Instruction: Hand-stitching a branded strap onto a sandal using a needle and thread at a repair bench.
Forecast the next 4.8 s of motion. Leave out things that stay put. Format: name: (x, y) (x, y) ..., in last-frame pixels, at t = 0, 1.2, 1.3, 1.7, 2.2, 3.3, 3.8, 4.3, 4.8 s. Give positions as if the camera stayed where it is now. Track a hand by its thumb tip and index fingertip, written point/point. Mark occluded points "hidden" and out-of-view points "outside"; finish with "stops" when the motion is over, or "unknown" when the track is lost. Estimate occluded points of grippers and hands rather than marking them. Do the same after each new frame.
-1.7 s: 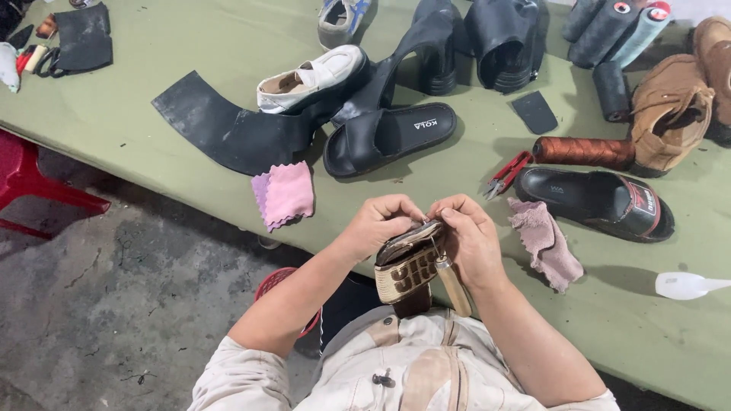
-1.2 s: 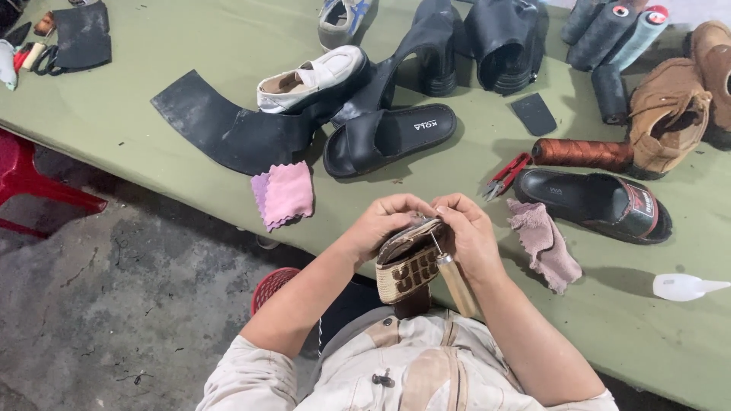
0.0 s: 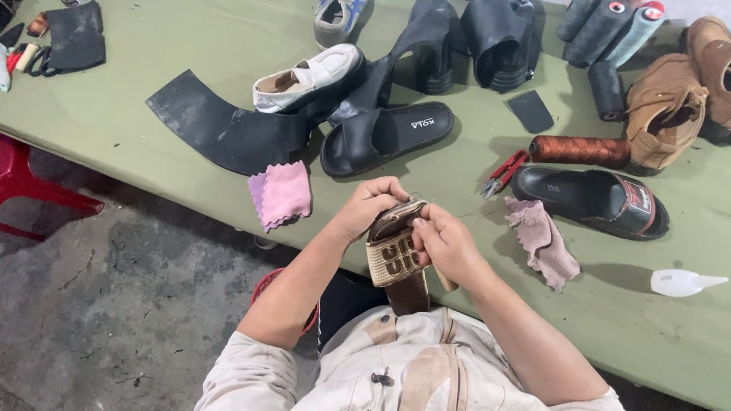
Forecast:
brown sandal with woven logo strap: (397, 257) (397, 240) (396, 240) (402, 242) (405, 241) (408, 243) (406, 252) (404, 252) (399, 248)
wooden-handled stitching awl: (440, 268) (414, 227) (416, 226) (421, 228) (424, 237) (444, 244) (436, 261) (432, 252) (431, 250)
strand of brown thread: (471, 212) (471, 212) (471, 212) (471, 212) (471, 212) (412, 189) (414, 197) (411, 195) (412, 187)
left hand: (399, 200)/(409, 197) (391, 191)/(394, 186) (394, 192)/(396, 187) (402, 196)/(402, 191) (404, 193)/(404, 191) (406, 207)/(398, 202) (404, 219)/(399, 213) (404, 217)/(398, 212) (392, 196)/(394, 202)
right hand: (418, 218)/(413, 233) (409, 236)/(419, 210) (411, 233)/(418, 212) (418, 227)/(415, 238) (420, 234)/(418, 246) (440, 252)/(450, 231) (434, 256)/(416, 264) (433, 252)/(417, 254) (425, 262)/(428, 245)

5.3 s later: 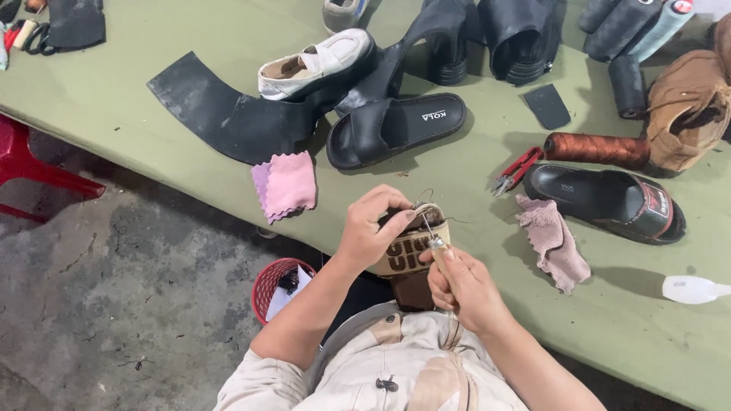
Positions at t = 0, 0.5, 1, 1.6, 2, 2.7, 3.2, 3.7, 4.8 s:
wooden-handled stitching awl: (441, 255) (446, 257) (440, 257) (433, 266) (431, 269) (430, 280) (415, 301) stops
strand of brown thread: (426, 193) (424, 191) (424, 197) (423, 194) (421, 201) (421, 198) (418, 200) (426, 209) (427, 208)
left hand: (412, 210)/(409, 210) (401, 202)/(402, 207) (402, 204)/(402, 208) (409, 203)/(402, 209) (412, 195)/(412, 200) (407, 204)/(413, 200) (409, 198)/(412, 197) (413, 206)/(412, 208) (419, 204)/(417, 207)
right hand: (447, 248)/(424, 256) (444, 267)/(432, 260) (446, 258)/(439, 248) (452, 257)/(434, 252) (446, 258)/(427, 256) (446, 256)/(439, 249) (432, 199)/(428, 199) (435, 206)/(448, 217) (429, 200)/(436, 210)

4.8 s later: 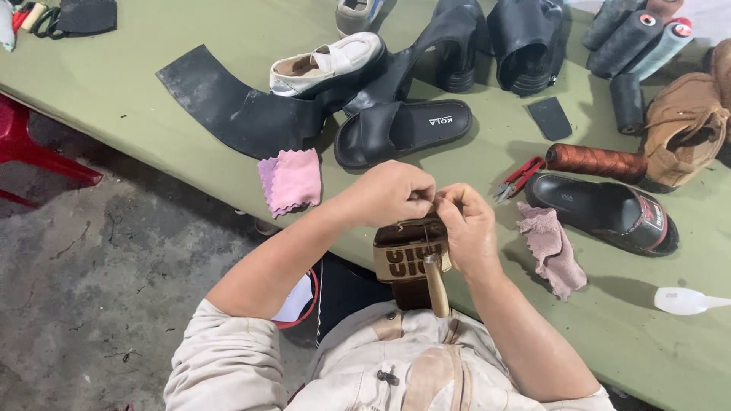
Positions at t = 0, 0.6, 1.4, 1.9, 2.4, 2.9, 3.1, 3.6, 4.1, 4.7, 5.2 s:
wooden-handled stitching awl: (436, 285) (436, 285) (436, 285) (436, 285) (436, 285) (436, 285) (436, 285) (436, 285) (436, 285) (426, 273) (432, 270)
strand of brown thread: (433, 209) (419, 215) (428, 216) (419, 216) (419, 218) (433, 221) (429, 229) (419, 225) (423, 216) (427, 201) (424, 194)
left hand: (427, 204)/(425, 207) (407, 213)/(403, 217) (419, 221)/(418, 221) (407, 204)/(407, 208) (420, 210)/(415, 213) (426, 220)/(424, 223) (424, 233)/(414, 240) (409, 229)/(388, 232) (418, 224)/(424, 206) (417, 204)/(421, 200) (413, 201)/(420, 196)
right hand: (436, 202)/(442, 211) (441, 194)/(448, 208) (437, 197)/(439, 209) (436, 197)/(438, 207) (433, 200)/(438, 213) (439, 196)/(440, 212) (440, 196)/(440, 210) (440, 199)/(444, 213) (436, 195)/(440, 205) (437, 229)/(446, 222) (420, 216)/(413, 229)

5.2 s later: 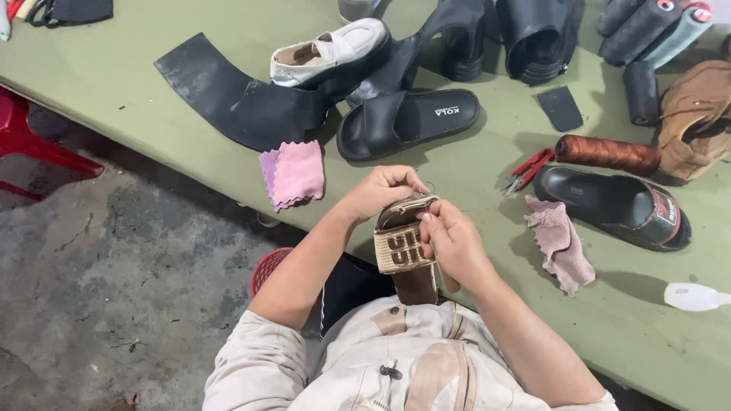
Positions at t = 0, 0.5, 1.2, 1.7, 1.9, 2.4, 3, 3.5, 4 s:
brown sandal with woven logo strap: (404, 248) (404, 242) (405, 239) (410, 239) (408, 237) (412, 236) (411, 237) (417, 232) (415, 231)
wooden-handled stitching awl: (445, 272) (446, 254) (436, 226) (427, 215) (430, 228) (430, 207) (432, 224) (446, 229) (442, 201)
strand of brown thread: (431, 187) (483, 196) stops
left hand: (420, 194)/(427, 189) (416, 188)/(422, 183) (419, 212)/(413, 184) (414, 187)/(413, 178) stops
right hand: (427, 210)/(420, 223) (420, 201)/(422, 206) (424, 221)/(420, 210) (427, 212)/(424, 201) (430, 208)/(423, 201) (427, 222)/(431, 203) (432, 218)/(429, 207) (447, 234)/(442, 222) (445, 209)/(437, 196)

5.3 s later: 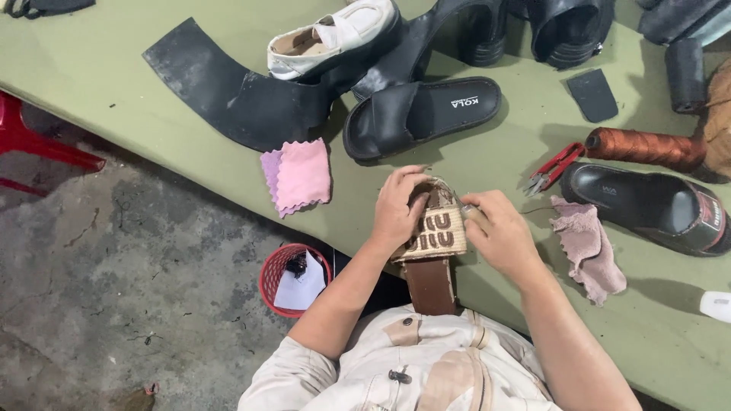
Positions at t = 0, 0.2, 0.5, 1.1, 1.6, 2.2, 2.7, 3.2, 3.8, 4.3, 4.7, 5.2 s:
wooden-handled stitching awl: (469, 211) (461, 211) (455, 212) (464, 214) (464, 215) (470, 207) (470, 211) (515, 194) (489, 204) (470, 187) hidden hidden
strand of brown thread: (535, 210) (535, 210) (535, 210) (520, 207) (524, 206) (528, 201) (529, 204) (480, 211) (448, 177) (451, 183) (449, 184) (454, 178)
left hand: (428, 194)/(430, 178) (431, 195)/(432, 183) (436, 194)/(432, 183) (434, 189)/(430, 188) (433, 190)/(428, 190) (430, 188)/(425, 189) (427, 187)/(425, 188) (422, 183)/(421, 184) (421, 186)/(419, 189) (425, 188)/(424, 189) (431, 194)/(428, 195) (434, 190)/(433, 189)
right hand: (470, 222)/(465, 201) (466, 225)/(460, 203) (465, 225)/(456, 204) (464, 220)/(459, 205) (465, 224)/(461, 206) (470, 223)/(474, 198) (468, 220)/(472, 205) (515, 198)/(521, 182) (492, 199)/(485, 198) (441, 190)/(437, 186) (440, 187)/(433, 184) (442, 189)/(440, 187)

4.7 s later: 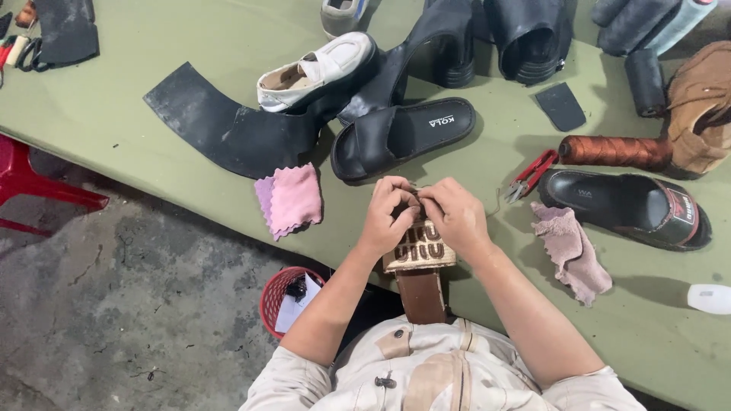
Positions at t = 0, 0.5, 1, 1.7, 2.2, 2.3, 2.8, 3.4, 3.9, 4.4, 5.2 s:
brown sandal with woven logo strap: (419, 250) (418, 248) (417, 249) (415, 249) (413, 250) (413, 250) (416, 254) (424, 263) (425, 269) (424, 270) (443, 265)
wooden-handled stitching awl: hidden hidden hidden (450, 223) (458, 253) (458, 253) (458, 253) (458, 253) (458, 253) (458, 253) hidden
strand of brown thread: (417, 192) (422, 192) (426, 194) (435, 202) hidden hidden hidden (437, 205) (441, 222) (418, 205) (451, 211)
left hand: (416, 206)/(413, 208) (419, 202)/(418, 202) (418, 190)/(416, 198) (433, 198)/(425, 209) (425, 193)/(422, 202) (416, 190)/(419, 190) (403, 192)/(415, 185) (421, 193)/(427, 197) (429, 203)/(410, 214) (407, 180)/(378, 192) (460, 237)/(440, 233)
right hand: (424, 199)/(418, 197) (427, 201)/(425, 199) (429, 204)/(430, 203) (430, 204)/(431, 198) (630, 218)/(616, 217) (713, 251)/(705, 282) (437, 227)/(447, 175) (462, 236)/(457, 238) (499, 281)/(485, 292) (493, 307)/(496, 317) (424, 317)/(440, 329)

